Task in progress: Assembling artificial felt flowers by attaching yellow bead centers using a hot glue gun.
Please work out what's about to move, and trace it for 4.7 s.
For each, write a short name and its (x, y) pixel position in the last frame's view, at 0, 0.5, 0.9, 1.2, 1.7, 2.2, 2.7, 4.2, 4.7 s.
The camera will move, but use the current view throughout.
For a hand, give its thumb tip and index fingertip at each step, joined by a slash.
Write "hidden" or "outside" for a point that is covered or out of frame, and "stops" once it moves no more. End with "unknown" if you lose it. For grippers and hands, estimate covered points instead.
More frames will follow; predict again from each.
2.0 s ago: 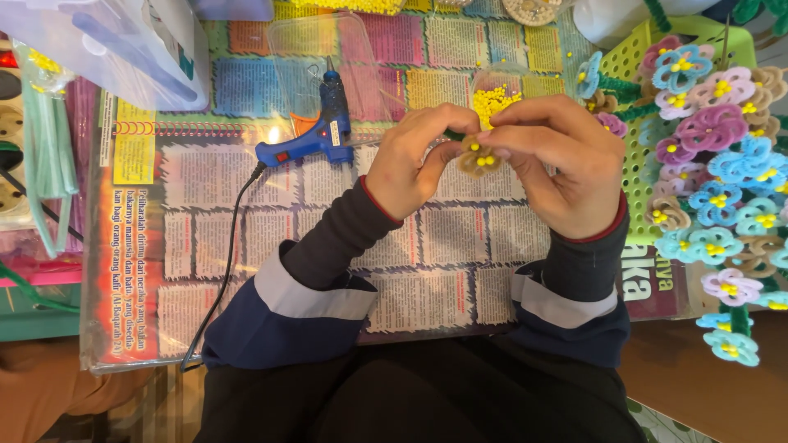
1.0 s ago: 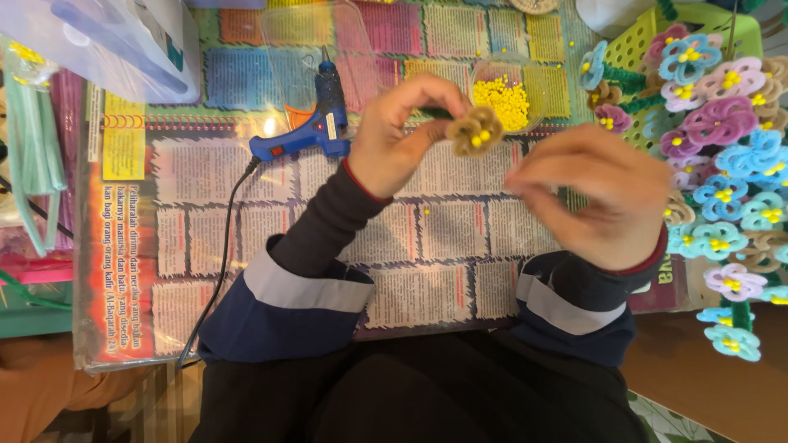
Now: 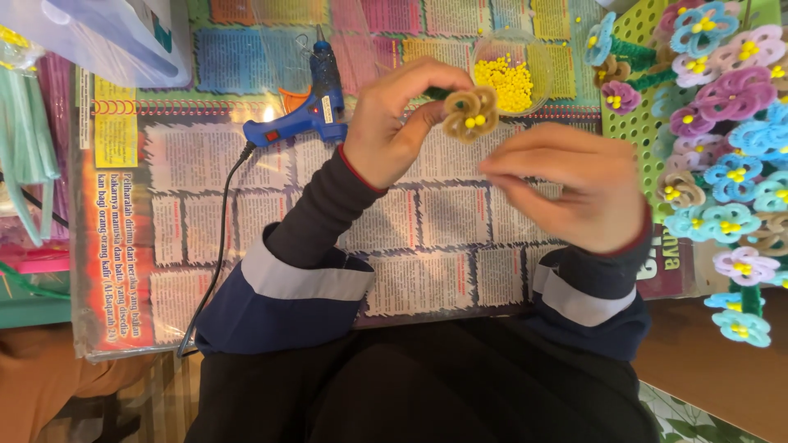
brown pipe-cleaner flower: (470, 113) (478, 132) (473, 129) (474, 130) (472, 134) (476, 133) (474, 128) (463, 129) hidden
left hand: (432, 112)/(464, 86) (447, 125)/(475, 106) (437, 123)/(471, 106) (434, 123)/(473, 106) (435, 126)/(472, 109) (439, 126)/(474, 108) (439, 124)/(470, 108) (444, 118)/(467, 103) (451, 96)/(471, 81)
right hand: (488, 192)/(475, 180) (493, 147)/(486, 122) (480, 142)/(482, 121) (489, 133)/(489, 128) (479, 138)/(486, 125) (478, 141)/(494, 108) (472, 144)/(478, 123) (465, 112)/(457, 69) unknown

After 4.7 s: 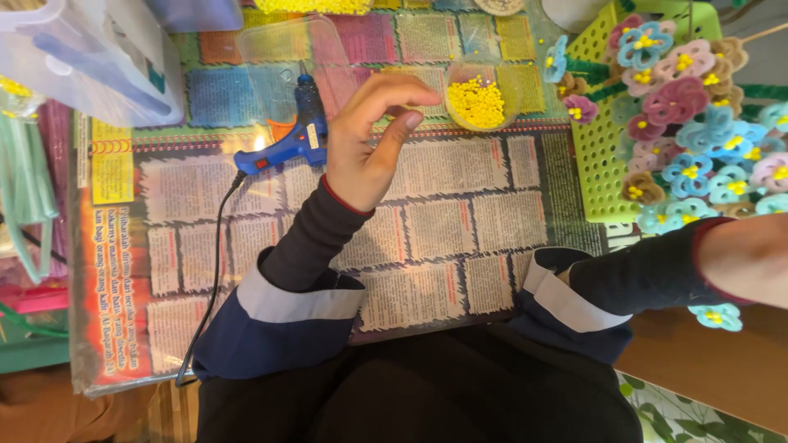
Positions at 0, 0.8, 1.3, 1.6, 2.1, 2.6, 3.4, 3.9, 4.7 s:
light blue pipe-cleaner flower: (705, 130) (705, 130) (705, 130) (705, 130) (705, 130) (705, 130) (719, 146) (783, 405) (412, 233)
small purple pipe-cleaner flower: (580, 110) (580, 110) (580, 110) (584, 119) (593, 106) (598, 88) (597, 106) stops
left hand: (414, 114)/(429, 100) (487, 156)/(499, 129) (560, 115)/(559, 96) (579, 137)/(567, 104) (587, 118)/(583, 104) (588, 102)/(579, 115) (492, 111)/(495, 102) (319, 94)/(309, 88) (411, 168)/(456, 153)

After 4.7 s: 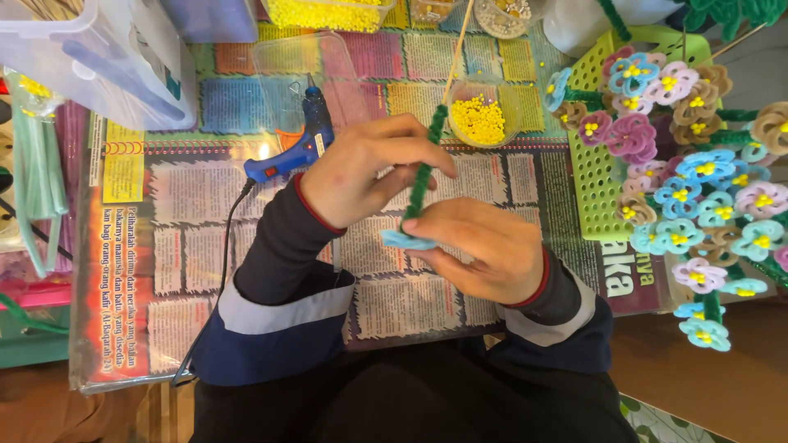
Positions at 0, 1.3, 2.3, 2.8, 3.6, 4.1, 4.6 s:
light blue pipe-cleaner flower: (409, 240) (424, 136) (465, 107) stops
blue hot glue gun: (308, 143) (305, 104) (385, 174) stops
left hand: (410, 178)/(453, 165) (287, 150)/(286, 98) (383, 210)/(375, 173) (381, 209)/(365, 173) (378, 205)/(360, 173) (378, 207)/(363, 173) (382, 209)/(368, 174)
right hand: (418, 251)/(412, 221) (433, 134)/(424, 117) (472, 106)/(467, 86) (474, 111)/(467, 86) (475, 110)/(471, 86) (470, 114)/(472, 89) (471, 118)/(471, 91)

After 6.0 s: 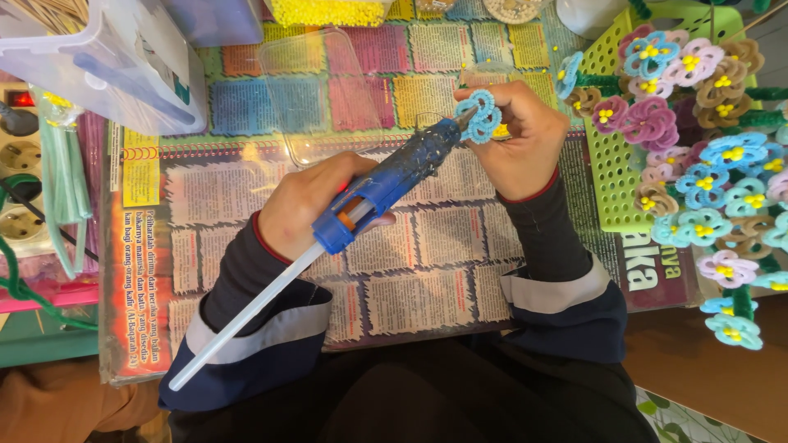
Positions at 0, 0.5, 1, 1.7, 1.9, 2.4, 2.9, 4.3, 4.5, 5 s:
light blue pipe-cleaner flower: (478, 116) (468, 123) (476, 118) (472, 119) (473, 120) (468, 122) (460, 134) (386, 112) (386, 112) (400, 124)
blue hot glue gun: (387, 182) (392, 184) (392, 186) (388, 185) (389, 185) (385, 190) (276, 157) (306, 134) stops
left hand: (388, 220)/(376, 176) (389, 218)/(381, 177) (379, 213)/(378, 181) (383, 218)/(376, 179) (383, 217)/(375, 178) (384, 228)/(376, 185) (324, 210)/(294, 154) (390, 116)/(397, 93) (391, 115)/(395, 97) (399, 124)/(407, 109)
right hand: (457, 118)/(471, 92) (454, 124)/(461, 101) (454, 122)/(465, 98) (465, 123)/(463, 99) (466, 123)/(462, 103) (483, 125)/(450, 102) (454, 128)/(457, 117) (488, 92)/(485, 80) (489, 106)/(486, 88) (485, 92)/(479, 81)

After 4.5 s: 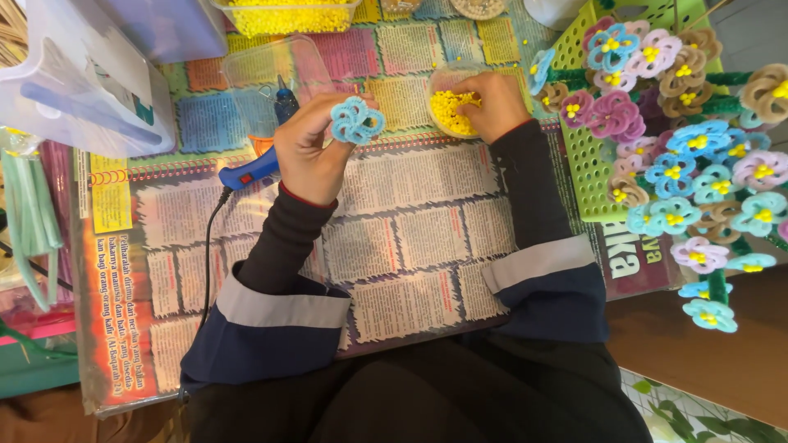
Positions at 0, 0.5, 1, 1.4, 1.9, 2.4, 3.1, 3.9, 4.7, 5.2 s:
light blue pipe-cleaner flower: (356, 121) (371, 132) (368, 131) (370, 131) (370, 131) (399, 147) (406, 153) (386, 140) (394, 145) (419, 162)
yellow bead: hidden hidden hidden hidden hidden (438, 148) (411, 159) (390, 146) (398, 151) (425, 169)
left hand: (361, 124)/(363, 105) (369, 132)/(375, 117) (366, 131)/(372, 116) (363, 130)/(372, 114) (368, 133)/(374, 116) (397, 154)/(400, 133) (398, 159)/(407, 134) (384, 144)/(389, 124) (391, 149)/(395, 129) (404, 165)/(419, 142)
right hand: (460, 108)/(457, 90) (455, 95)/(448, 84) (474, 93)/(463, 85) (476, 126)/(466, 117) (464, 98)/(460, 92) (446, 152)/(449, 138) (428, 159)/(440, 129) (452, 113)/(450, 106) (458, 90)/(460, 81) (444, 170)/(442, 156)

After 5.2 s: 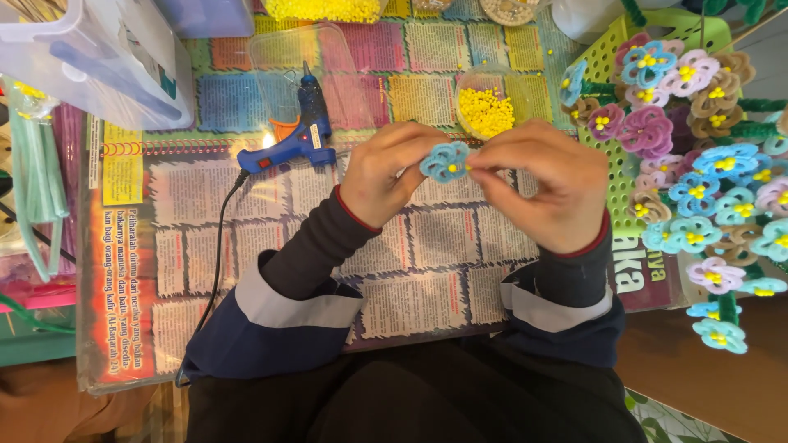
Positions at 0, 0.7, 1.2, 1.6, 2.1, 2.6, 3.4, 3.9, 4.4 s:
right hand: (474, 172)/(475, 157) (464, 183)/(451, 167) (464, 176)/(457, 161) (478, 176)/(456, 163) (474, 175)/(464, 161) (460, 172)/(462, 159) (474, 176)/(469, 164) (472, 172)/(462, 156) (467, 172)/(463, 158)

